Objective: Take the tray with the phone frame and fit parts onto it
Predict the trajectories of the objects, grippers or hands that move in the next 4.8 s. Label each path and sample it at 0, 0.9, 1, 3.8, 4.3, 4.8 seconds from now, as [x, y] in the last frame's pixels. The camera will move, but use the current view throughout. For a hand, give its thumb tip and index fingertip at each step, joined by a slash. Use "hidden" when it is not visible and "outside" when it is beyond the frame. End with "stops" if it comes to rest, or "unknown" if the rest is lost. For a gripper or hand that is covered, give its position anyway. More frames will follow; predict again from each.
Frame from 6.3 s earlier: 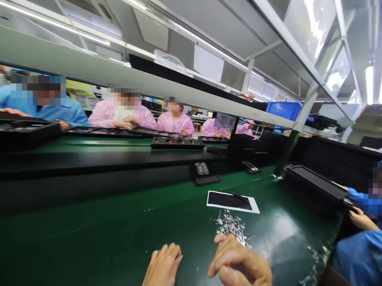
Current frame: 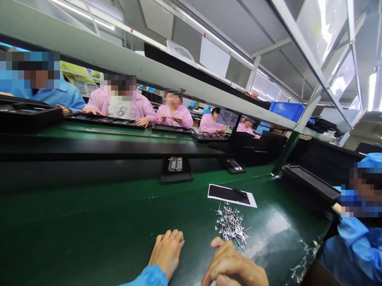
black tray: [177, 170] [177, 170] [177, 170] [131, 205] [128, 243] outside
phone frame with blue strips: [175, 164] [175, 164] [175, 164] [150, 182] [149, 217] [149, 283]
small thin flex strip: hidden hidden hidden hidden [229, 253] [237, 267]
left hand: [180, 238]/[182, 246] [180, 238]/[182, 248] [180, 239]/[182, 248] [67, 209]/[81, 208] unknown

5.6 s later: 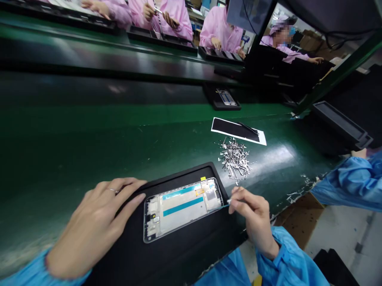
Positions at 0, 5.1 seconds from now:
black tray: [164, 230] [168, 217]
phone frame with blue strips: [183, 208] [190, 206]
small thin flex strip: [227, 203] [193, 266]
right hand: [233, 200]/[233, 215] [193, 262]/[196, 269]

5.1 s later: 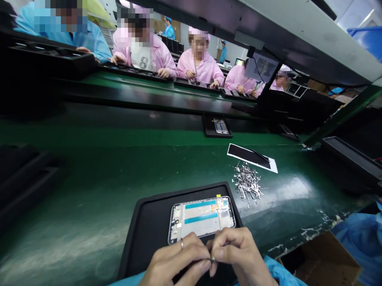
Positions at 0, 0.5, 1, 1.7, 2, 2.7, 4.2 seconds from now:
small thin flex strip: [212, 259] [200, 215] [219, 199] [220, 197] [220, 197] hidden hidden
right hand: [213, 254]/[214, 264] [281, 220]/[283, 234] [245, 206]/[240, 209] [226, 216]/[219, 210] [226, 217]/[219, 210] [226, 216]/[219, 210] [226, 214]/[218, 206]

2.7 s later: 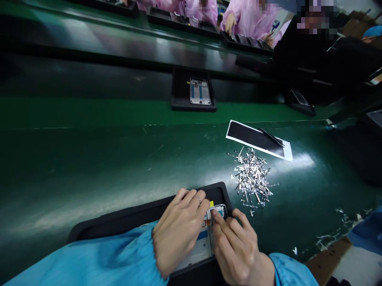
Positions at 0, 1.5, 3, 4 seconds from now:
left hand: [199, 209]/[208, 213] [202, 214]/[210, 214] [193, 207]/[192, 217] [188, 211]/[185, 219]
right hand: [220, 241]/[210, 228] [220, 239]/[208, 223] [220, 236]/[206, 224] [213, 246]/[196, 230]

